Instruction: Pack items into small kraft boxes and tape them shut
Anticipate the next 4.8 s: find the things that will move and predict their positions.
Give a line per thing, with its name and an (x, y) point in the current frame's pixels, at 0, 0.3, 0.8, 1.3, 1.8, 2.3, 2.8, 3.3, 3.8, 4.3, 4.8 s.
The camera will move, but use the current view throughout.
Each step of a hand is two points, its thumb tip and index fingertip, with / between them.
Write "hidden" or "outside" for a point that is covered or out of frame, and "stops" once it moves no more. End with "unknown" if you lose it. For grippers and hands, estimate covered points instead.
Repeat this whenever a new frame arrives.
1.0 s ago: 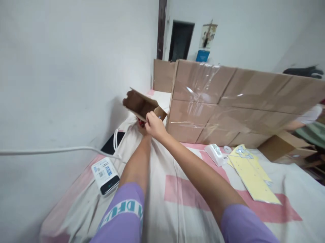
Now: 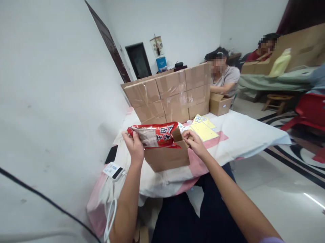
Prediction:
red snack packet: (155, 135) (168, 139) (171, 142) hidden hidden hidden hidden hidden hidden hidden hidden
left hand: (133, 132)/(132, 134) (157, 137)/(153, 139) (150, 143)/(148, 139) (150, 149)/(144, 136) (166, 157)/(163, 145) (166, 159)/(161, 145) (163, 157)/(160, 145) stops
right hand: (185, 139)/(185, 138) (186, 141)/(185, 139) (187, 144)/(186, 134) (182, 144)/(182, 127) (181, 143)/(174, 143) (183, 125)/(183, 126) (182, 125)/(184, 126) (184, 126)/(185, 125) (185, 126)/(186, 128) (184, 130)/(188, 129) (186, 133)/(188, 132)

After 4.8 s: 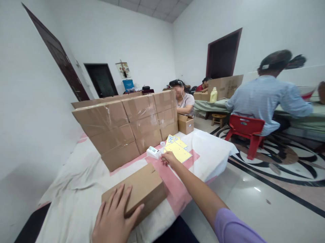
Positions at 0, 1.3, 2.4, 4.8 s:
small kraft box: (136, 194) (136, 196) (136, 196) (151, 171)
strip of clear tape: (161, 153) (144, 171) (147, 172) hidden
left hand: (135, 204)/(129, 187) (143, 206)/(133, 193) (142, 205)/(134, 191) unknown
right hand: (161, 157)/(163, 155) (148, 174)/(147, 164) (154, 188)/(154, 178) (178, 134)/(177, 134)

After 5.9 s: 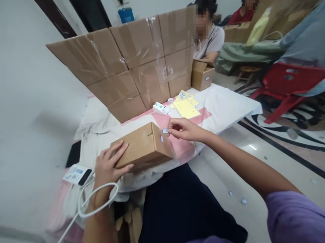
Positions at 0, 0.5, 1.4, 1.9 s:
small kraft box: (142, 148) (139, 151) (135, 151) (135, 149)
small blue-edged label sticker: (166, 131) (158, 145) (151, 145) (152, 141)
left hand: (131, 162)/(126, 144) (125, 166)/(120, 146) (120, 169)/(116, 146) (120, 167)/(116, 146)
right hand: (167, 132)/(173, 133) (161, 147)/(154, 140) (152, 148)/(149, 146) (152, 136)/(157, 126)

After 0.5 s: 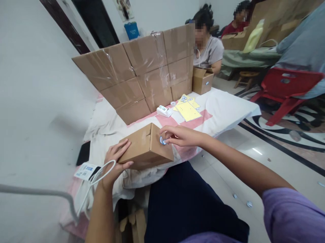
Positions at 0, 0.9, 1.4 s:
right hand: (166, 142)/(160, 136) (158, 142)/(155, 141) (158, 134)/(161, 125)

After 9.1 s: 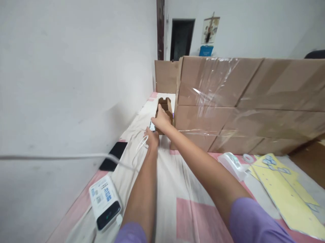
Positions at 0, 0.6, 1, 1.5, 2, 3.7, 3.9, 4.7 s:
small kraft box: (165, 115) (150, 115) (161, 140) (263, 229) outside hidden hidden outside
white and green tube: (152, 126) (142, 122) (126, 137) (127, 139) (168, 132) outside outside outside
left hand: (157, 129)/(151, 127) (135, 119)/(131, 114) (137, 134)/(129, 132) (143, 138)/(139, 133) (177, 131)/(155, 117) unknown
right hand: (154, 118)/(159, 105) (149, 115)/(149, 112) (187, 138)/(190, 133) outside outside outside outside unknown

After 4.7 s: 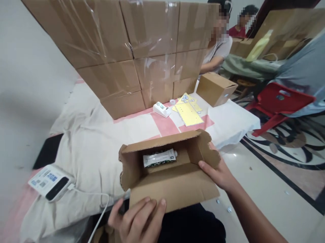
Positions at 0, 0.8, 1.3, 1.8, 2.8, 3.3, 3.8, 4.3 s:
small kraft box: (168, 172) (166, 171) (165, 171) (167, 150) (160, 155) (154, 153) (143, 147) (143, 141)
white and green tube: (160, 159) (169, 154) (169, 156) (170, 158) hidden hidden hidden hidden
left hand: (156, 201)/(167, 201) (165, 150)/(167, 154) unknown

